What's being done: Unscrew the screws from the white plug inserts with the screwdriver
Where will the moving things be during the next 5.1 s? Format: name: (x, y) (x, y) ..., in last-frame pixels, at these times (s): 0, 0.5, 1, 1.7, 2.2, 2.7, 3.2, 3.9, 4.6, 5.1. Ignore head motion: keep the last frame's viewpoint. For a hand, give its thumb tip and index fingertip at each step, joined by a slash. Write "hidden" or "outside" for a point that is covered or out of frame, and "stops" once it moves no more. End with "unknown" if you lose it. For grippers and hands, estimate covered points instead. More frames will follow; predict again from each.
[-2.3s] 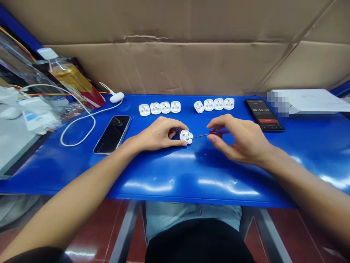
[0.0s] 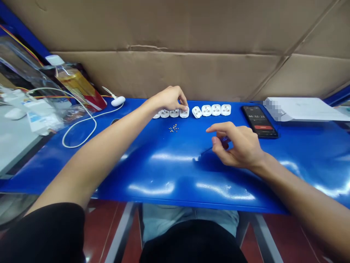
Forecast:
red and purple handled screwdriver: (214, 146) (213, 146) (214, 144) (203, 134) (202, 138) stops
white plug insert: (197, 112) (198, 113) (198, 117) (179, 142) stops
left hand: (186, 110)/(186, 108) (198, 110)/(196, 109) (199, 115)/(198, 113) (185, 151)/(186, 135) (183, 150)/(185, 140) (188, 152)/(188, 140) (187, 152)/(190, 140) (188, 152)/(186, 140) stops
right hand: (215, 138)/(207, 132) (211, 138)/(206, 135) (213, 137)/(208, 133) (206, 133)/(204, 132) (203, 137)/(203, 137) (202, 134)/(203, 134) (204, 138)/(202, 136) (205, 138)/(204, 134) stops

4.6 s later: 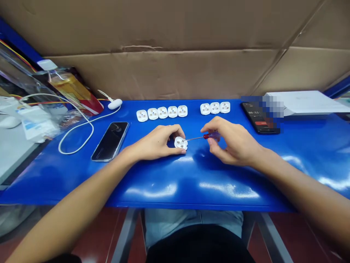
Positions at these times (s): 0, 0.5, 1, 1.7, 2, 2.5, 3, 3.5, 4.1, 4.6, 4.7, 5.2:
red and purple handled screwdriver: (205, 137) (206, 137) (205, 138) (205, 136) (205, 137) (205, 137) (204, 137) (207, 132) (210, 126) (203, 139) stops
left hand: (189, 152)/(185, 142) (188, 152)/(186, 142) (188, 153)/(186, 143) (188, 154)/(185, 143) (187, 154)/(185, 143) (187, 154)/(185, 144) (186, 154)/(184, 143) (186, 141)/(184, 136) (175, 126)/(176, 118) (179, 156)/(184, 137) (180, 155)/(184, 139) (182, 153)/(186, 141)
right hand: (210, 139)/(202, 134) (208, 139)/(203, 136) (206, 139)/(204, 136) (207, 139)/(203, 132) (209, 140)/(203, 137) (207, 143)/(202, 135) (206, 139)/(203, 134) (211, 136)/(205, 133) (215, 130)/(210, 126) (207, 141)/(201, 141) (206, 143)/(200, 143) (206, 140)/(201, 138)

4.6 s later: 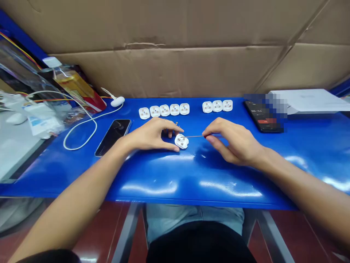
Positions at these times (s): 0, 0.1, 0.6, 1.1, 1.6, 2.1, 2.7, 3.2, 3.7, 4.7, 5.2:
left hand: (180, 153)/(185, 134) (181, 152)/(186, 136) (183, 150)/(187, 138) (188, 151)/(190, 143) stops
right hand: (208, 138)/(202, 138) (207, 140)/(201, 140) (207, 137)/(202, 135) (207, 139)/(202, 137) (210, 138)/(200, 135) (211, 138)/(205, 130) (214, 132)/(208, 131) (214, 138)/(206, 128) (212, 135)/(206, 131) (214, 136)/(208, 130) (210, 139)/(209, 132)

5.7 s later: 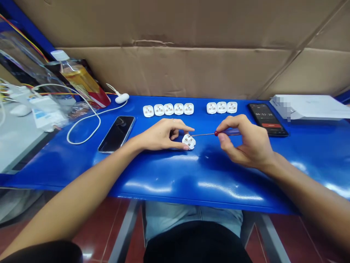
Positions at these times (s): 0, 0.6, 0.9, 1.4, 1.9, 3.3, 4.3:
red and purple handled screwdriver: (216, 134) (215, 126) (216, 133) (213, 140) (212, 142) (212, 137) (213, 137)
left hand: (189, 150)/(196, 132) (182, 130)/(186, 126) (183, 121)/(188, 116) (189, 152)/(193, 139) (189, 150)/(192, 138) (191, 149)/(193, 139) (191, 146)/(194, 136)
right hand: (220, 136)/(217, 134) (219, 132)/(218, 128) (220, 134)/(217, 132) (218, 141)/(215, 142) (217, 144)/(211, 145) (216, 138)/(208, 138) (216, 138)/(207, 136)

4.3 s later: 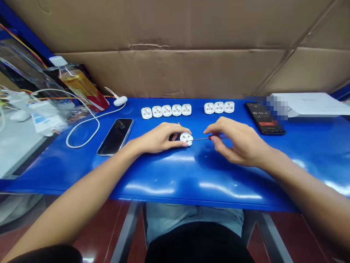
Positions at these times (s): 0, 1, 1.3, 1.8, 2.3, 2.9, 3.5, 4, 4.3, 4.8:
left hand: (189, 147)/(192, 136) (189, 145)/(193, 135) (189, 145)/(193, 135) (189, 145)/(193, 134) (189, 145)/(193, 135) (188, 145)/(193, 134) (188, 145)/(193, 135) (188, 140)/(193, 130) (187, 136)/(189, 135) (181, 127)/(181, 127)
right hand: (213, 138)/(205, 136) (212, 136)/(207, 133) (211, 139)/(207, 134) (212, 136)/(208, 133) (214, 140)/(207, 135) (211, 135)/(206, 129) (214, 140)/(206, 138) (217, 137)/(209, 136) stops

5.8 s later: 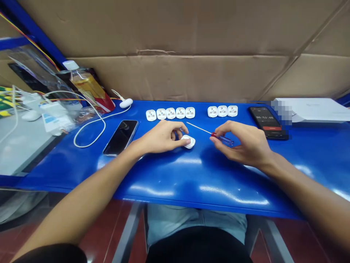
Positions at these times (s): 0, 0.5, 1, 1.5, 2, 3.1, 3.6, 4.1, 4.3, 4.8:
red and purple handled screwdriver: (212, 134) (219, 133) (214, 143) (215, 114) hidden (215, 127) (223, 142) (222, 141) stops
white plug insert: (189, 142) (195, 146) (198, 145) (202, 120) (201, 111) stops
white plug insert: (212, 112) (212, 112) (212, 112) (212, 112) (211, 112) (194, 143) stops
left hand: (192, 143)/(188, 136) (199, 145)/(197, 141) (202, 145)/(201, 138) (187, 124)/(190, 111) (187, 127)/(191, 116) (197, 151)/(198, 138) (198, 149)/(201, 138) stops
right hand: (214, 138)/(217, 138) (214, 140)/(204, 130) (199, 144)/(202, 140) (204, 117)/(206, 117) (207, 108)/(206, 104) (217, 130)/(209, 129) (217, 141)/(213, 146) (218, 141)/(215, 146) (217, 141)/(214, 144) (214, 135)/(231, 148)

